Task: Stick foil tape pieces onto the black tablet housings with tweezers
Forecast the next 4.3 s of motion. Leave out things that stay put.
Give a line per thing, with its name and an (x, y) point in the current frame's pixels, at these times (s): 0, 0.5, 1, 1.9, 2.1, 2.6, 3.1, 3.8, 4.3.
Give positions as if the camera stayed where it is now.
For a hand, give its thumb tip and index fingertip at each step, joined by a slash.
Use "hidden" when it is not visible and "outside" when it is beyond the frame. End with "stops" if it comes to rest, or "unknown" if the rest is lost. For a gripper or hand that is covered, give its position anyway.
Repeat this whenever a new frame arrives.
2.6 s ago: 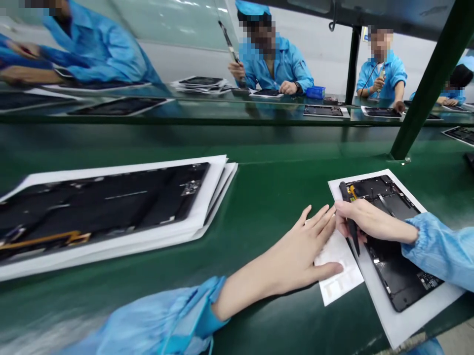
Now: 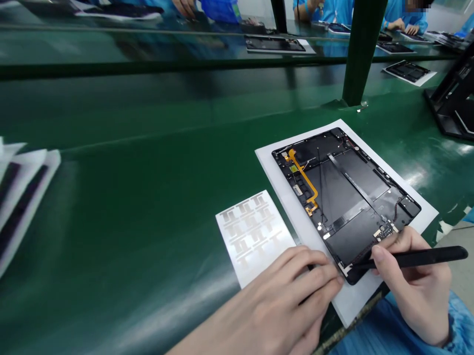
black tweezers: (411, 258) (412, 260) (413, 259) (401, 251) (399, 252) (400, 252) (399, 252) (405, 266) (393, 245)
right hand: (371, 246)/(378, 274) (370, 248)/(379, 275) (373, 249)/(381, 268) (360, 247)/(368, 270) (360, 247)/(369, 272) (364, 244)/(375, 273) (363, 246)/(377, 276) (362, 266)/(372, 283) (363, 256)/(371, 263)

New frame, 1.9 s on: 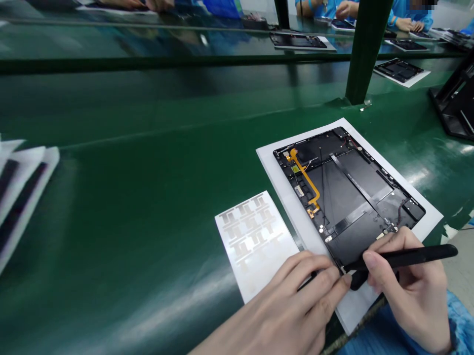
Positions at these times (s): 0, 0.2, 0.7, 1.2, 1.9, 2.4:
black tweezers: (406, 257) (404, 258) (406, 258) (404, 258) (410, 273) (398, 251)
left hand: (339, 308)/(355, 284) (333, 312)/(352, 285) (316, 300)/(354, 287) (298, 283)/(344, 271) (308, 284)/(349, 276) (308, 292)/(347, 291)
right hand: (364, 251)/(372, 276) (364, 251)/(373, 278) (367, 249)/(379, 280) (366, 250)/(381, 281) (365, 271)/(376, 289) (367, 261)/(375, 270)

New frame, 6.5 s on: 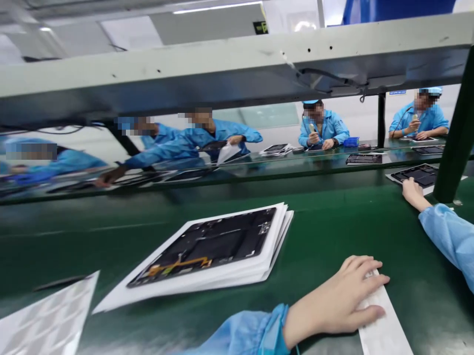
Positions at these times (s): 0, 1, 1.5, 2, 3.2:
black tablet housing on white sheet: (420, 176) hidden hidden (441, 299) (441, 299)
black tweezers: hidden hidden hidden outside (382, 270)
white sheet of foil tape pieces: (380, 320) (381, 317) (384, 335) (385, 346) (385, 346)
left hand: (384, 319)/(388, 284) (391, 308)/(390, 283) (380, 306)/(388, 290) (376, 318)/(384, 280) (390, 334)/(387, 271)

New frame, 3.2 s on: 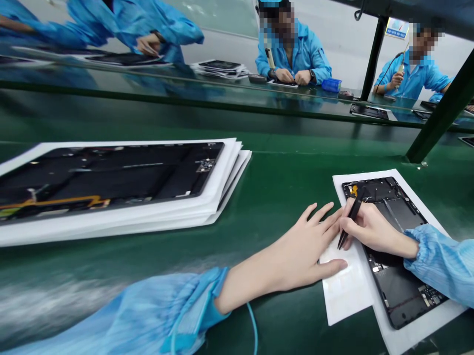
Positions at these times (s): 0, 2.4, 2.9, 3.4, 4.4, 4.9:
black tweezers: (351, 218) (464, 308) (444, 301) (452, 302) (450, 316) (442, 295)
right hand: (335, 223)/(346, 226) (420, 292)/(423, 309) (405, 290)/(408, 309) (412, 287)/(421, 316) (407, 305)/(414, 319) (407, 293)/(414, 302)

